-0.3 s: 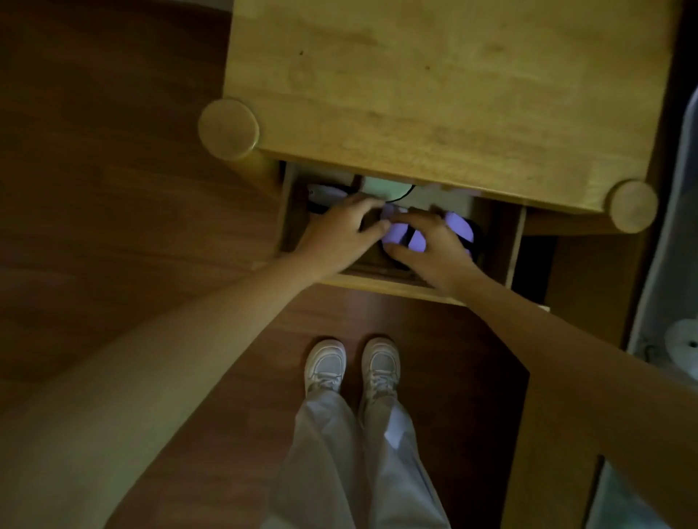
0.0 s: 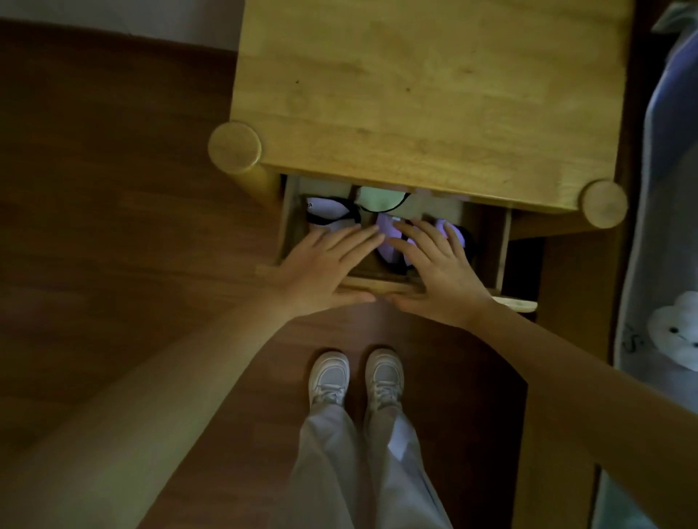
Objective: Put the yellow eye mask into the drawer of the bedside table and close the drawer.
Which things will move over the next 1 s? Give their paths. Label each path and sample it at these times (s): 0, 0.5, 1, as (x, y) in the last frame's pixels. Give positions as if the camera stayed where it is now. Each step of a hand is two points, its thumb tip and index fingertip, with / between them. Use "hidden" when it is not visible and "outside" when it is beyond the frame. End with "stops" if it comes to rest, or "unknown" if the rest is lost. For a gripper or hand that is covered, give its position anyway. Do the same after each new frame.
wooden drawer: (393, 273) (397, 235) (410, 204)
left hand: (374, 295)/(378, 230) (369, 244)/(397, 172) (399, 171)/(400, 174)
right hand: (387, 297)/(390, 236) (410, 251)/(413, 177) (464, 200)/(424, 177)

